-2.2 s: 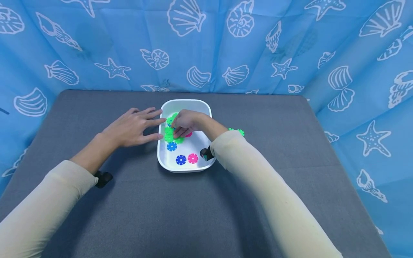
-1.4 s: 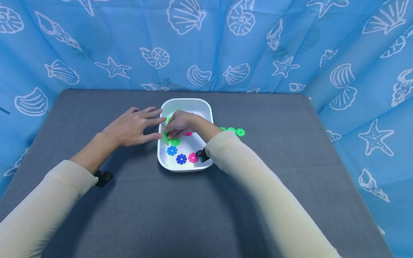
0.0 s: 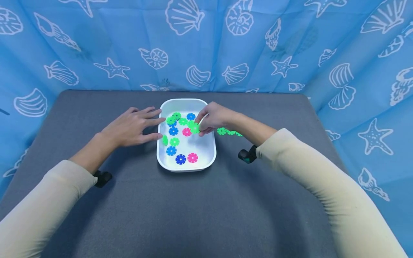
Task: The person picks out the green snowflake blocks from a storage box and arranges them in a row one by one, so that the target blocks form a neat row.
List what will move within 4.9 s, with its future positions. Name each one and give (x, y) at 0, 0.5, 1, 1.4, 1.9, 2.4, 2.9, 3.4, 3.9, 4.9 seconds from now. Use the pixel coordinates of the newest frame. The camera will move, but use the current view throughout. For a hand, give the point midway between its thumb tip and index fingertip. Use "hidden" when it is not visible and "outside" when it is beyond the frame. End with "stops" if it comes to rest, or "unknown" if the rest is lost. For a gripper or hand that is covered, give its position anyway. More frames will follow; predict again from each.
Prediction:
green snowflake block: (194, 128) (224, 123) (246, 129) stops
right hand: (202, 127) (231, 123) (254, 128) (258, 131) (257, 131) (257, 130) (254, 122) (229, 105) (202, 116) (172, 136)

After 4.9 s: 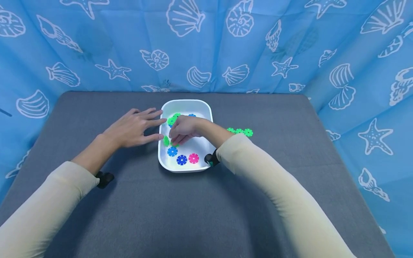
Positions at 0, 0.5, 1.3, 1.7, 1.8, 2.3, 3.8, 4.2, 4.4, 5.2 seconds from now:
green snowflake block: (166, 141) (166, 141) (166, 140) (167, 140) (167, 140) (169, 141) (242, 120) (255, 128) (258, 130) (258, 133)
right hand: (173, 137) (169, 139) (167, 138) (170, 138) (170, 138) (174, 138) (250, 118) (264, 125) (266, 128) (267, 131)

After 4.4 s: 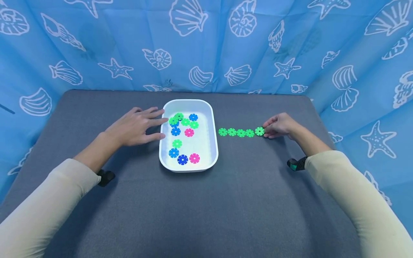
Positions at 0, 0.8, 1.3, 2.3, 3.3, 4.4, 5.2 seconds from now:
green snowflake block: (177, 144) (177, 144) (177, 144) (177, 144) (177, 144) (173, 143) (169, 141)
right hand: (268, 129) (269, 132) (267, 127) (208, 114) (184, 140) (179, 137) (174, 139)

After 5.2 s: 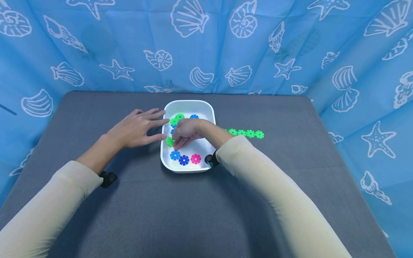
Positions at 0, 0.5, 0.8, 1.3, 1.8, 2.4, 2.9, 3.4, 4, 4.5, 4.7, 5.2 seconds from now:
green snowflake block: (170, 142) (168, 142) (168, 142) (168, 142) (169, 143) (172, 140) (187, 130) (213, 124) (250, 128) (268, 131) stops
right hand: (175, 139) (171, 139) (170, 140) (170, 139) (172, 140) (178, 137) (192, 127) (221, 121) (258, 125) (275, 130) (277, 133) (277, 133)

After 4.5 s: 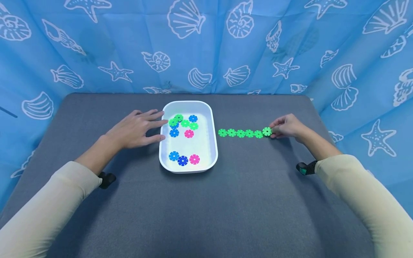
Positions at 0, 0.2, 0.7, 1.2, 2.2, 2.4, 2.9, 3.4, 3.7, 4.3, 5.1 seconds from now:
right hand: (274, 129) (276, 132) (276, 133) (277, 127) (211, 99) (202, 100) (184, 110) (178, 118) (177, 118) (172, 121) (178, 119)

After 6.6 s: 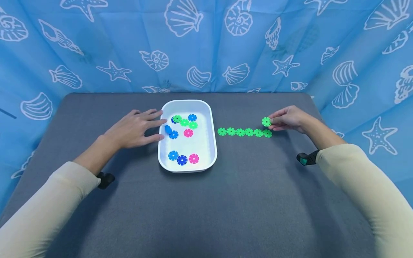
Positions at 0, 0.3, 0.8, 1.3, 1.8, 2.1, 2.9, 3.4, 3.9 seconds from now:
green snowflake block: (267, 122) (276, 130) (277, 133) stops
green snowflake block: (177, 119) (177, 119) (177, 119) (177, 119) (177, 119) (177, 119) (177, 119) (171, 119) (167, 120)
right hand: (273, 121) (283, 128) (285, 131) (275, 111) (231, 97) (203, 101) (184, 112) (178, 115) (172, 117)

